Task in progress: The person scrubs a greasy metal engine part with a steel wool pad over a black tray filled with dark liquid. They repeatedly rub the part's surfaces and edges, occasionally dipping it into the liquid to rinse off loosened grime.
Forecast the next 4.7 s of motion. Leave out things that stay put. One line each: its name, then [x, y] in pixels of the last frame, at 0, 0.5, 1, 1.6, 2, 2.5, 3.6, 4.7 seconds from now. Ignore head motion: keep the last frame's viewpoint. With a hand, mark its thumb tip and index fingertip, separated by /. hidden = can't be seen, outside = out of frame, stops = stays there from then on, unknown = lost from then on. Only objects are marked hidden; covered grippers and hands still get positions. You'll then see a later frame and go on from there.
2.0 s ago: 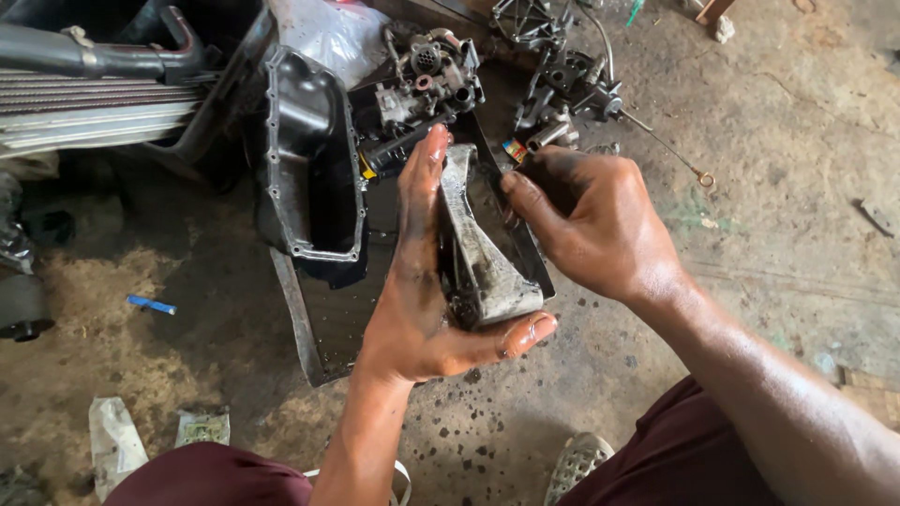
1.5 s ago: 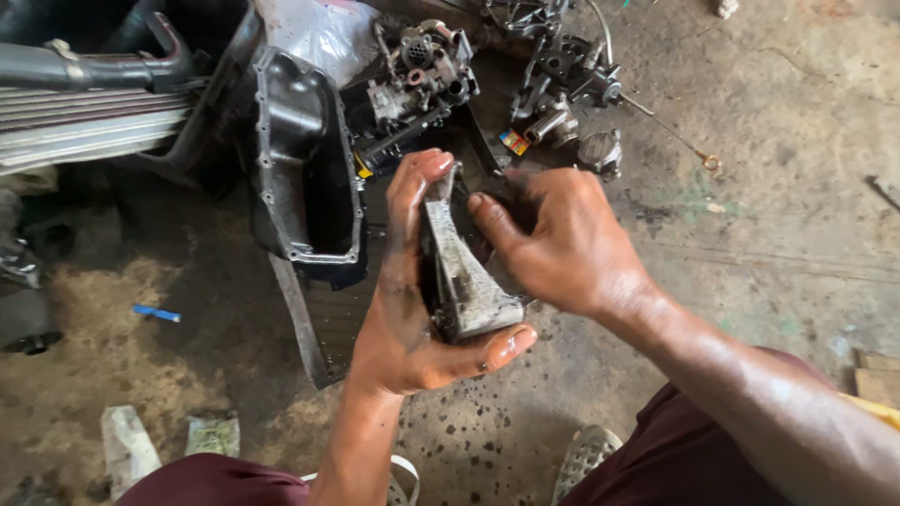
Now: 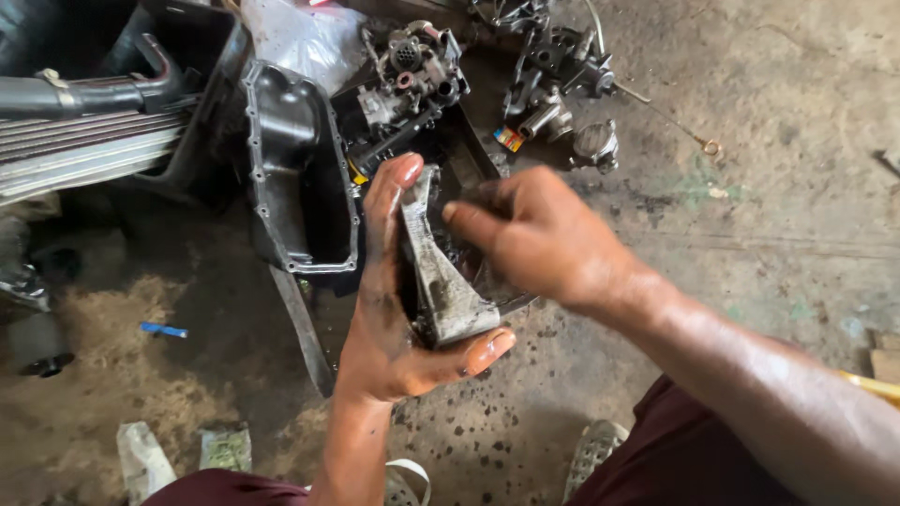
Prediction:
grey cast metal engine cover: [442, 270] [445, 270] [443, 270] [438, 271] [428, 271] [428, 276] [412, 295] [411, 286]
small dark steel wool pad: [484, 202] [493, 194] [495, 190] [494, 185] [522, 186] [488, 232] [462, 253] [441, 231]
left hand: [499, 346]/[409, 175] [499, 347]/[411, 176] [500, 343]/[411, 176] [493, 344]/[418, 171] [467, 332]/[426, 158] [464, 333]/[428, 169] [394, 216]/[400, 170] [383, 189]/[415, 169]
right hand: [447, 216]/[463, 252] [463, 207]/[467, 228] [463, 202]/[465, 228] [460, 203]/[468, 224] [490, 185]/[494, 183] [469, 231]/[483, 220] [450, 246]/[462, 233] [433, 224]/[460, 223]

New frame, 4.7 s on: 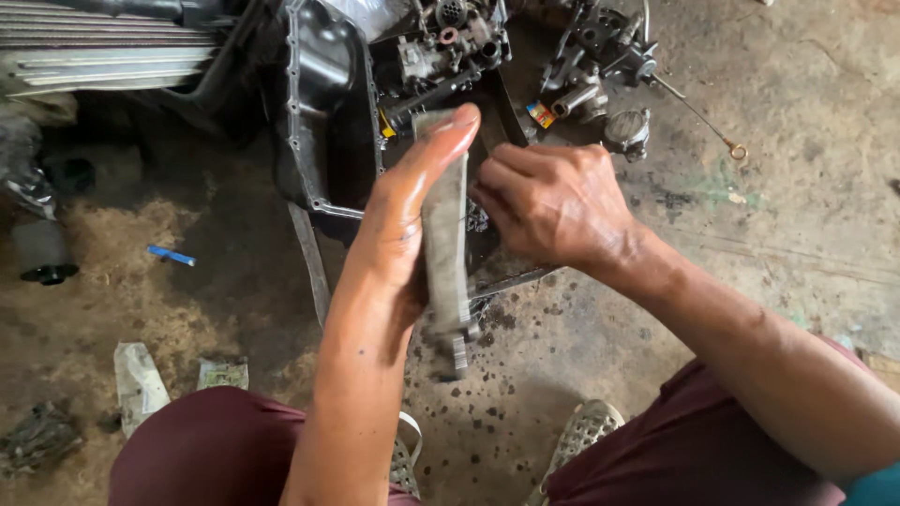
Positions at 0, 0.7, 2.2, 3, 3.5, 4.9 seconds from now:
small dark steel wool pad: [485, 197] [484, 200] [496, 173] [499, 196] [498, 227] hidden
left hand: [441, 142]/[467, 130] [398, 109]/[415, 102] [421, 135]/[454, 110] [448, 145]/[468, 133] [465, 192]/[450, 114] [402, 151]/[424, 131]
right hand: [479, 188]/[504, 191] [478, 186]/[504, 192] [498, 172]/[517, 172] [502, 193]/[520, 201] [499, 236]/[511, 235] [554, 148]/[560, 142]

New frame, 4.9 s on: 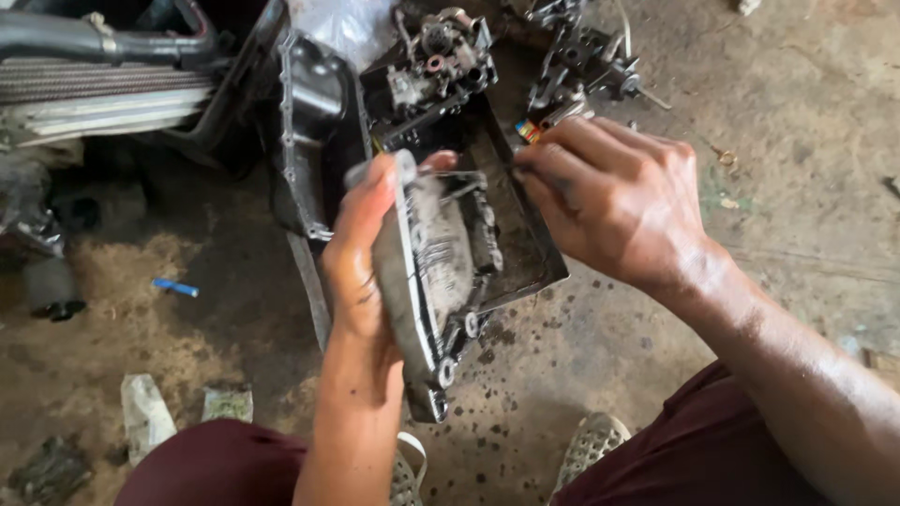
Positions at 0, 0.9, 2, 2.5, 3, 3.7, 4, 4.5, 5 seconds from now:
grey cast metal engine cover: [433, 274] [438, 280] [452, 282] [459, 276] [464, 263] [450, 271] stops
small dark steel wool pad: hidden hidden [505, 181] [484, 185] [478, 193] [531, 163] [498, 178] hidden hidden
left hand: [377, 184]/[400, 161] [419, 175]/[447, 163] [460, 240]/[467, 163] [461, 271]/[459, 164] [494, 282]/[452, 161] [420, 264]/[429, 163] [450, 266]/[451, 157] [440, 249]/[445, 157] [452, 252]/[447, 145]
right hand: [529, 171]/[535, 164] [487, 195]/[494, 180] [504, 188]/[521, 200] [487, 189]/[519, 209] [479, 210]/[506, 213] [510, 169]/[514, 166] [500, 193]/[504, 177] [514, 178]/[516, 168] [511, 171]/[514, 159]

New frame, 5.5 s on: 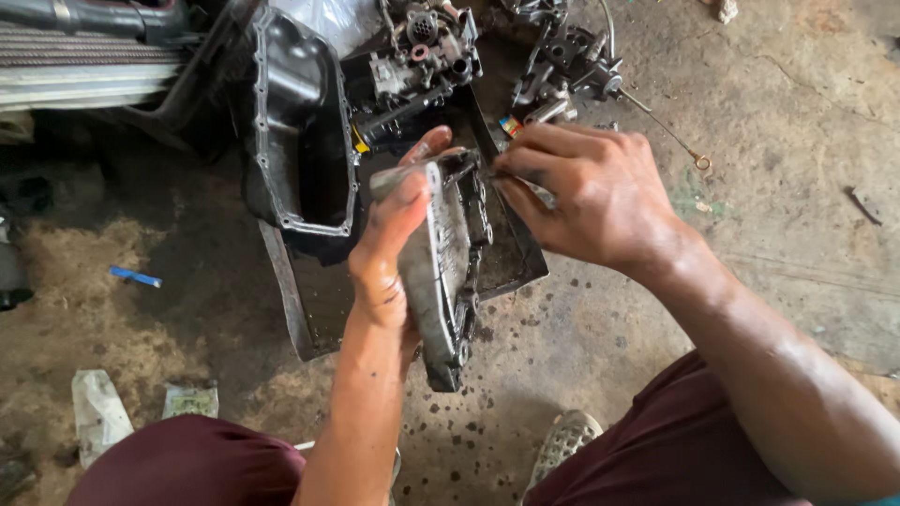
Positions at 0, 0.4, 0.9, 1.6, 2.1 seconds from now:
grey cast metal engine cover: [442, 264] [435, 265] [432, 255] [427, 246] [431, 239]
small dark steel wool pad: hidden [504, 205] [503, 230] [516, 226] [513, 229]
left hand: [410, 199]/[439, 143] [410, 190]/[432, 149] [384, 196]/[414, 139] [392, 278]/[417, 103] [391, 290]/[428, 107]
right hand: [502, 171]/[502, 165] [489, 210]/[506, 210] [489, 233]/[501, 233] [498, 233]/[498, 228] [497, 258]/[490, 271]

